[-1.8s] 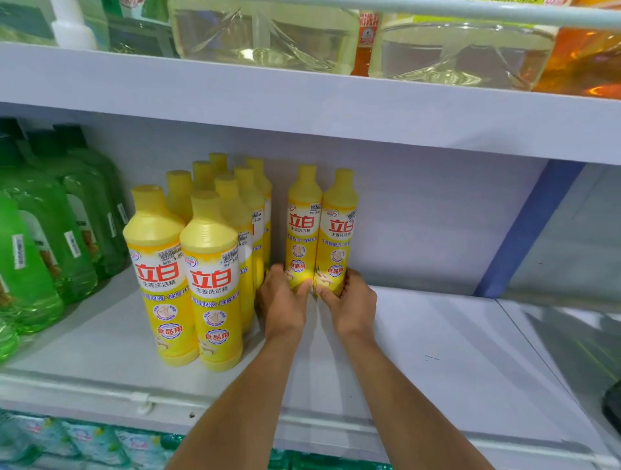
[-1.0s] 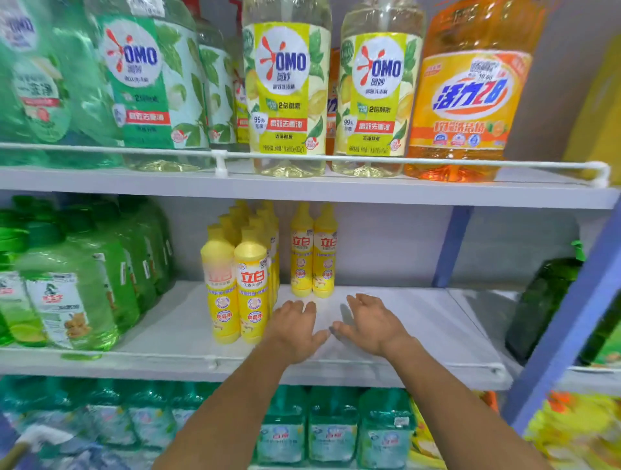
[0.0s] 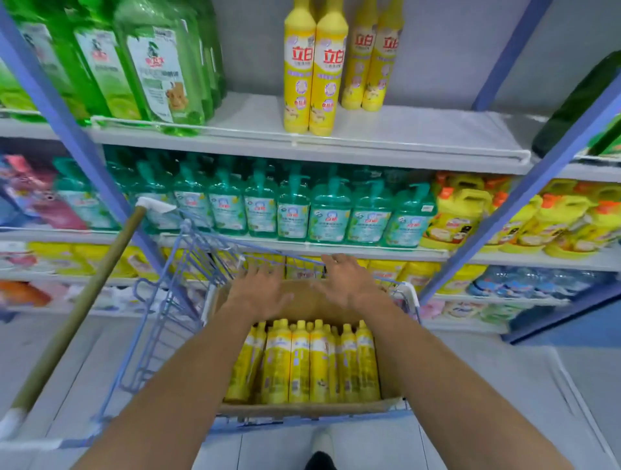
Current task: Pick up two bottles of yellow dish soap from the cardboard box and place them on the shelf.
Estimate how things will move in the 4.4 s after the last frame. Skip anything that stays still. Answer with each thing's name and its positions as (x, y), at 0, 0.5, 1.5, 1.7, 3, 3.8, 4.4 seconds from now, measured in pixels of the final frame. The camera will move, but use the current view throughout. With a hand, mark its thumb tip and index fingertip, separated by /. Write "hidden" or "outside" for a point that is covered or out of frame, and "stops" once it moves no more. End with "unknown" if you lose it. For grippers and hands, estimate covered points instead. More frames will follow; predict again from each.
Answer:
yellow dish soap bottle: (279, 362) (279, 362) (285, 324) (297, 279) (397, 72) (389, 77) (384, 76)
yellow dish soap bottle: (318, 361) (318, 361) (318, 323) (328, 279) (433, 66) (420, 76) (413, 78)
left hand: (292, 293)/(277, 268) (288, 342)/(276, 325) (296, 317)/(283, 297) (309, 273)/(296, 243) (407, 61)/(393, 28) (392, 85)/(383, 66) (393, 99)/(381, 76)
right hand: (312, 280)/(326, 256) (313, 338)/(328, 333) (312, 311)/(325, 301) (320, 265)/(335, 255) (417, 45)/(426, 35) (403, 84)/(421, 68) (399, 97)/(419, 78)

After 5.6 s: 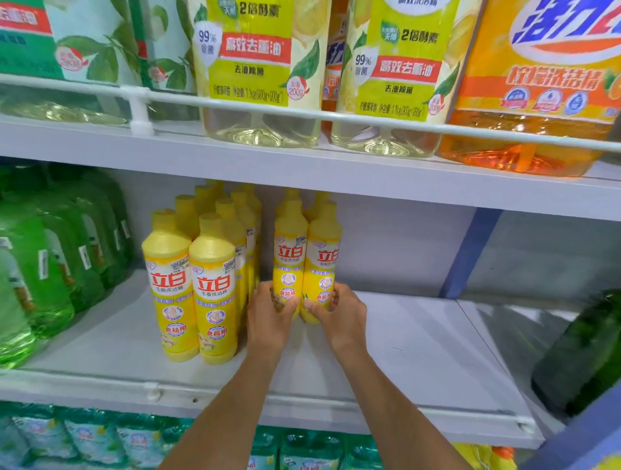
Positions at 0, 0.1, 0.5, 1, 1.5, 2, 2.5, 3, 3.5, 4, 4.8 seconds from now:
yellow dish soap bottle: (289, 260) (290, 258) (289, 253) (293, 242) stops
yellow dish soap bottle: (321, 263) (321, 260) (320, 257) (324, 242) stops
yellow dish soap bottle: hidden hidden hidden hidden hidden outside outside outside outside outside (220, 449)
left hand: (299, 299)/(280, 290) (299, 298)/(281, 289) (298, 296)/(278, 286) (303, 306)/(280, 293) (277, 423)/(258, 362) outside outside outside outside outside (181, 437)/(186, 339)
right hand: (302, 300)/(319, 289) (302, 298)/(321, 289) (302, 294)/(320, 287) (307, 297)/(321, 293) (298, 408)/(330, 348) outside outside outside outside outside (238, 402)/(262, 340)

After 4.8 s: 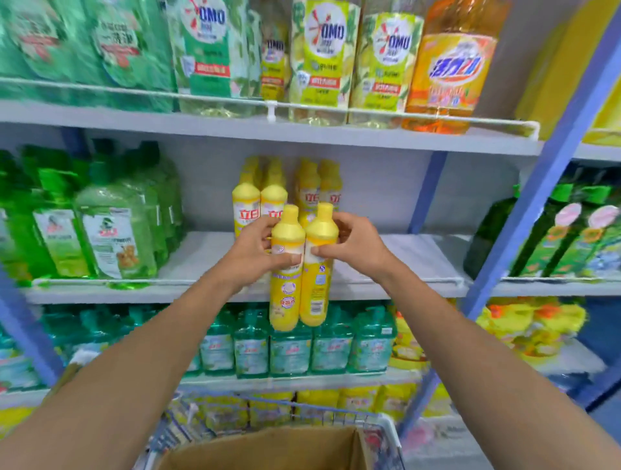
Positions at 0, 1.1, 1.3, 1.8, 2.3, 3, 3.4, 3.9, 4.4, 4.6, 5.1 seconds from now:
yellow dish soap bottle: (286, 268) (315, 229) (314, 229) (314, 229) (312, 227) (308, 215) stops
yellow dish soap bottle: (318, 265) (341, 231) (340, 230) (340, 231) (338, 230) (332, 216) stops
left hand: (298, 265)/(285, 230) (324, 242)/(312, 229) (324, 245)/(311, 229) (324, 247)/(313, 229) (325, 248)/(312, 230) (320, 236)/(304, 227) (323, 236)/(309, 228) (327, 294)/(311, 260) (270, 395)/(254, 350) (247, 453)/(230, 409) outside
right hand: (316, 256)/(322, 230) (343, 221)/(342, 207) (337, 229)/(343, 211) (334, 250)/(343, 232) (333, 253)/(343, 237) (329, 238)/(334, 227) (330, 236)/(337, 228) (343, 286)/(358, 257) (283, 388)/(305, 343) (272, 448)/(291, 404) outside

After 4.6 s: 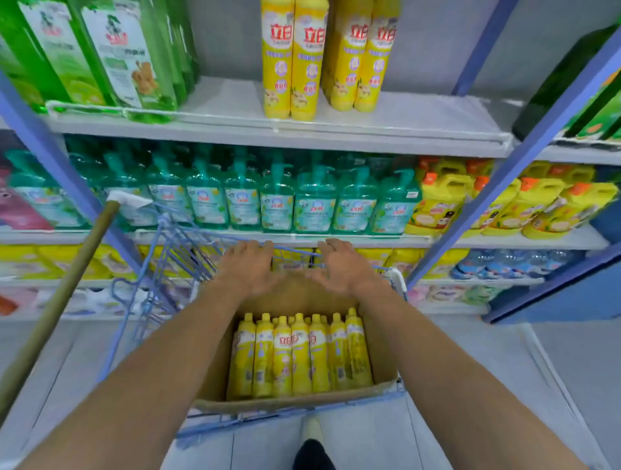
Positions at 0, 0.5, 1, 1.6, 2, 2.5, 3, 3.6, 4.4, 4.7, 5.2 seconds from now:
yellow dish soap bottle: (244, 357) (244, 357) (244, 354) (249, 347) (265, 278) (332, 156) (405, 3) (388, 27) (380, 39) (376, 42) (366, 39)
yellow dish soap bottle: (319, 355) (319, 355) (318, 354) (315, 343) (320, 282) (366, 173) (426, 30) (408, 42) (404, 46) (400, 50) (391, 47)
left hand: (285, 272)/(267, 242) (259, 331)/(244, 315) (258, 328)/(246, 324) (262, 331)/(253, 323) (276, 269)/(266, 255) (346, 138)/(329, 119) outside (398, 21)/(370, 4) (374, 82)/(365, 55) (371, 90)/(358, 68) (367, 84)/(344, 70)
right hand: (307, 270)/(322, 242) (301, 323)/(314, 310) (309, 328)/(319, 315) (302, 328)/(313, 321) (313, 273)/(325, 263) (357, 154)/(366, 135) (410, 10)/outside (397, 37)/(399, 15) (386, 78)/(397, 60) (386, 84)/(394, 68) (374, 85)/(381, 73)

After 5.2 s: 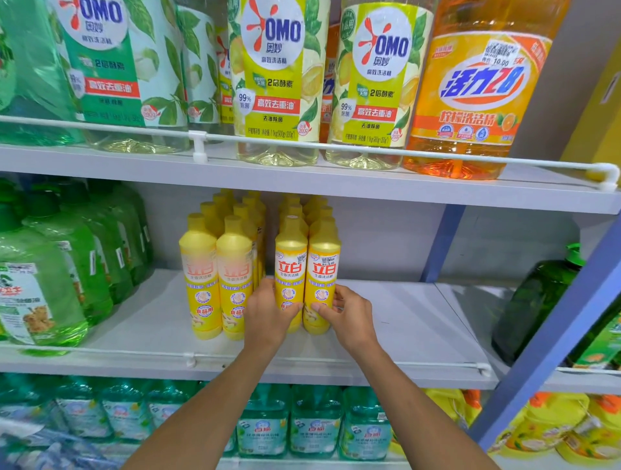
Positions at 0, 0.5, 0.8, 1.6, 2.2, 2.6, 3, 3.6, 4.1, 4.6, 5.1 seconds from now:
yellow dish soap bottle: (321, 277) (321, 277) (322, 277) (310, 285) (310, 285) (310, 285) (310, 285) (310, 285) (310, 285) hidden hidden
yellow dish soap bottle: outside outside outside outside outside outside outside outside outside (318, 318) (332, 295)
yellow dish soap bottle: outside outside outside outside outside outside outside outside outside (364, 319) (369, 300)
left hand: (304, 304)/(279, 288) (305, 304)/(280, 289) (301, 307)/(280, 295) outside outside outside outside outside (159, 469)/(148, 384) (355, 288)/(314, 247) (361, 275)/(319, 242)
right hand: (312, 305)/(323, 288) (311, 306)/(321, 289) (312, 307)/(322, 293) outside/(265, 469) outside outside outside outside (165, 462)/(203, 393) (357, 287)/(364, 249) (360, 282)/(363, 251)

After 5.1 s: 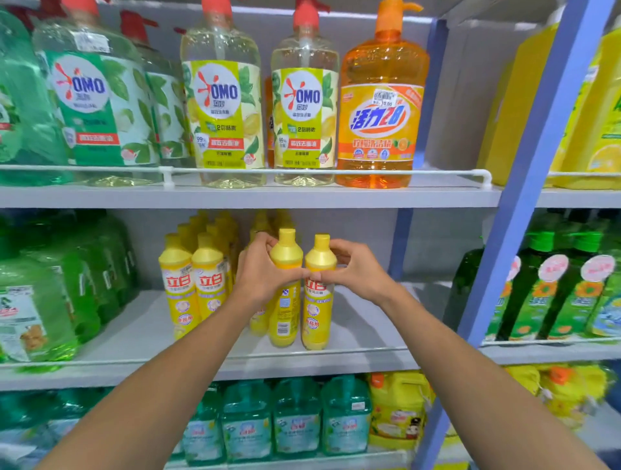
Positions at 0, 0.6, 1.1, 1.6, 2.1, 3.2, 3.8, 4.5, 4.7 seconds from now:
yellow dish soap bottle: (284, 288) (259, 297) (252, 297) (253, 296) (255, 295) (253, 297) (253, 297) hidden hidden
yellow dish soap bottle: (318, 292) (295, 295) (284, 295) (283, 296) (285, 294) (282, 298) (282, 298) hidden hidden
left hand: (312, 272)/(277, 248) (271, 293)/(260, 268) (269, 301)/(248, 274) (265, 309)/(251, 283) (265, 312)/(249, 294) (230, 403)/(215, 354) outside outside outside
right hand: (314, 279)/(316, 254) (290, 285)/(303, 260) (278, 287)/(292, 269) (274, 298)/(293, 279) (282, 306)/(294, 286) (254, 375)/(277, 347) outside outside outside

